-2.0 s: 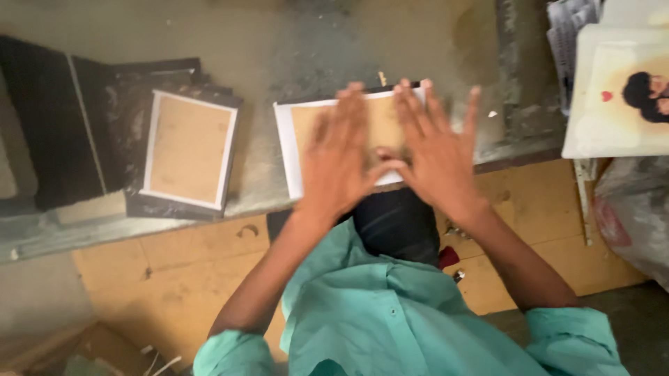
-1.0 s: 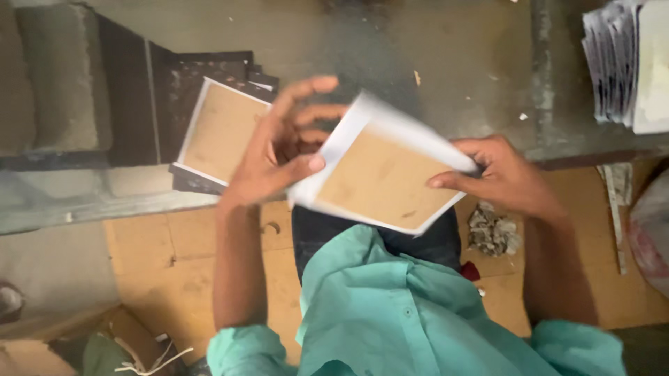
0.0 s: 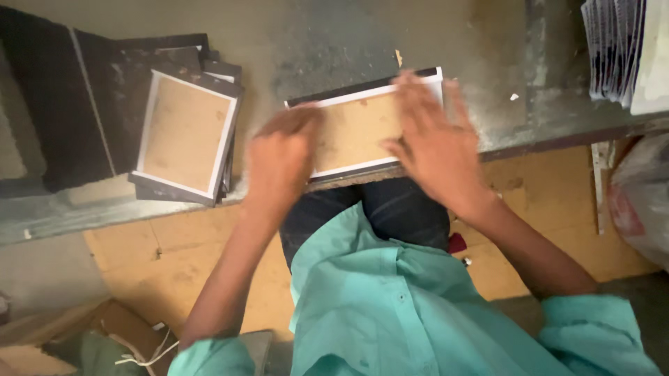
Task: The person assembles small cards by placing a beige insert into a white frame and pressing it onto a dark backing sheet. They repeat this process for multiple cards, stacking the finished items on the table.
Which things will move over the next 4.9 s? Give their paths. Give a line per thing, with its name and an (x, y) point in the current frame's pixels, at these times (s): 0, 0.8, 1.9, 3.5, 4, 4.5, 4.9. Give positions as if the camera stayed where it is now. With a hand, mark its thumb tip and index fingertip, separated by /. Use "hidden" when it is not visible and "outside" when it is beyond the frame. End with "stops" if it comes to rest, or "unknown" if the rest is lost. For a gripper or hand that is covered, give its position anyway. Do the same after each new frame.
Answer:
beige board with dark clock-print cover: (364, 127) (383, 142) (367, 142) (359, 139) (360, 145) (379, 116) (361, 149)
left hand: (308, 135)/(317, 116) (346, 121)/(356, 103) (335, 95)/(346, 84) (393, 17)/(400, 4) (388, 71)/(352, 74) (348, 136)/(357, 115) (318, 112)/(339, 130)
right hand: (383, 142)/(401, 83) (397, 133)/(414, 67) (407, 98)/(397, 76) (362, 129)/(441, 63) (370, 183)/(417, 98) (412, 126)/(417, 89) (419, 88)/(395, 97)

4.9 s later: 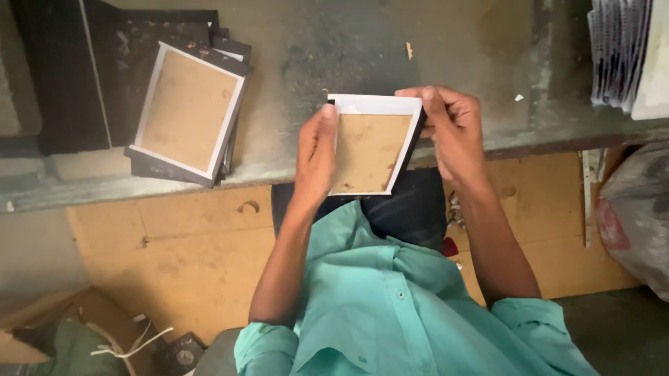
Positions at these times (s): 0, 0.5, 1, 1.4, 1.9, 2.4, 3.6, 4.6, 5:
beige board with dark clock-print cover: (369, 148) (379, 141) (381, 144) (387, 157) (383, 157) (382, 142) (373, 158) (108, 89) (194, 101)
left hand: (330, 106)/(348, 127) (333, 106)/(349, 128) (329, 102)/(341, 131) (348, 110)/(350, 99) (335, 92)/(343, 81) (355, 133)/(359, 97) (450, 41)/(475, 13) (247, 173)/(225, 151) (273, 115)/(266, 86)
right hand: (432, 92)/(405, 99) (424, 91)/(409, 96) (427, 96)/(407, 105) (424, 102)/(414, 108) (406, 103)/(407, 89) (383, 148)/(385, 77) (368, 141)/(467, 73) (431, 121)/(460, 97) (432, 126)/(440, 113)

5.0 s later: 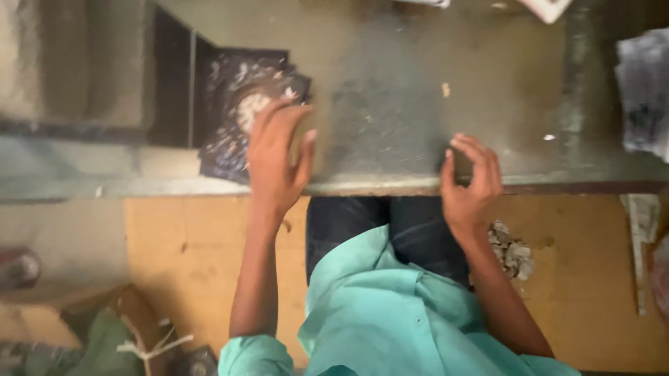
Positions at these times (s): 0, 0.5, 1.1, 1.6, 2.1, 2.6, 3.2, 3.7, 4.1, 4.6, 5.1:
beige board with dark clock-print cover: hidden outside outside (437, 135) (417, 145) (416, 137) (432, 133) (413, 151) (409, 148) (410, 126) (411, 125)
left hand: (310, 134)/(306, 111) outside outside (370, 51)/(384, 62) (377, 126)/(395, 94) (359, 147)/(372, 120) (387, 143)/(377, 148) (376, 138)/(404, 111) (380, 145)/(398, 118) (401, 94)/(384, 73) (372, 104)/(394, 109)
right hand: (450, 153)/(457, 141) (448, 163)/(453, 164) (456, 164)/(464, 162) (474, 183)/(464, 152) (445, 130)/(443, 95) (414, 158)/(432, 101) (432, 175)/(508, 113) (446, 149)/(452, 117) (426, 155)/(424, 119) (384, 176)/(428, 101) (458, 120)/(450, 104)

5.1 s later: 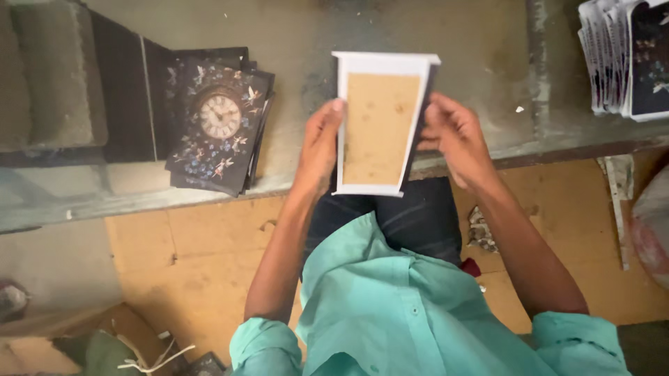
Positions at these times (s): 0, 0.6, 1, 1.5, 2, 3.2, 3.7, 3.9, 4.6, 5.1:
beige board with dark clock-print cover: (379, 125) (372, 149) (372, 150) (371, 162) (378, 167) (415, 140) (385, 147) (386, 149) (379, 164) (373, 162)
left hand: (338, 109)/(361, 112) (336, 101)/(357, 119) (345, 108)/(351, 109) (358, 150)/(360, 128) (390, 64)/(397, 37) (379, 149)/(384, 116) (338, 119)/(352, 119) (349, 118)/(353, 113) (368, 161)/(370, 118) (367, 81)/(379, 55)
right hand: (424, 116)/(415, 102) (416, 107)/(406, 120) (403, 111)/(398, 91) (388, 158)/(388, 100) (384, 164)/(385, 127) (426, 139)/(433, 113) (422, 105)/(411, 108) (416, 112)/(411, 105) (390, 139)/(403, 100) (386, 171)/(379, 136)

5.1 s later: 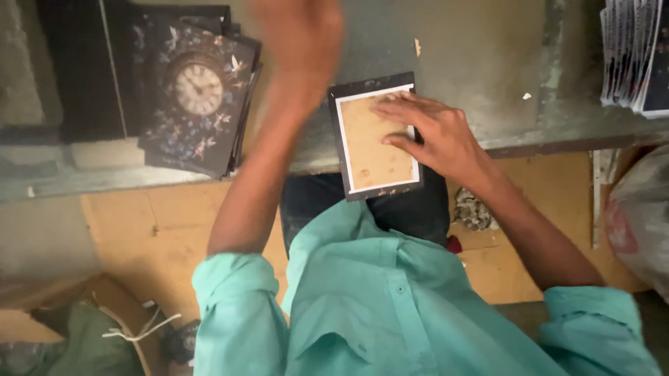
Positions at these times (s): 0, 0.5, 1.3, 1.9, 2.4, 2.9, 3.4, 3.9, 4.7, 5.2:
beige board with dark clock-print cover: (375, 137) (370, 150) (183, 129) (209, 128) stops
beige board with dark clock-print cover: hidden hidden hidden hidden hidden (428, 137) (391, 196) (392, 123) (398, 119) (410, 116)
left hand: (369, 41)/(384, 11) (455, 50)/(479, 30) (170, 150)/(121, 140) unknown
right hand: (385, 145)/(380, 106) (374, 159)/(462, 91) (424, 135)/(493, 94) (420, 123)/(477, 96) (417, 121)/(462, 99) (453, 159)/(472, 118) (418, 178)/(417, 155) (429, 96)/(416, 75) (369, 160)/(414, 72) (406, 140)/(492, 84)

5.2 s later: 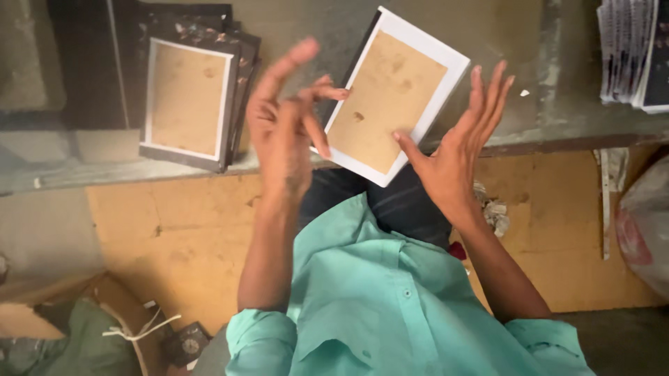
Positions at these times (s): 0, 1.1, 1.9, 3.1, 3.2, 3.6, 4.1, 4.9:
beige board with dark clock-print cover: (387, 98) (377, 93) (377, 93) (377, 93) (377, 93) (384, 91) (400, 100) (390, 104)
left hand: (291, 83)/(298, 66) (325, 131)/(324, 123) (325, 161)/(331, 160) (392, 148)/(374, 93) (394, 150)/(375, 94) (364, 120)/(339, 80) (354, 118)/(351, 111) (340, 94)/(359, 66)
right hand: (394, 133)/(479, 76) (412, 122)/(479, 83) (461, 152)/(451, 163) (392, 179)/(386, 147) (393, 178)/(387, 149) (391, 156)/(445, 111) (405, 152)/(471, 103) (426, 100)/(429, 55)

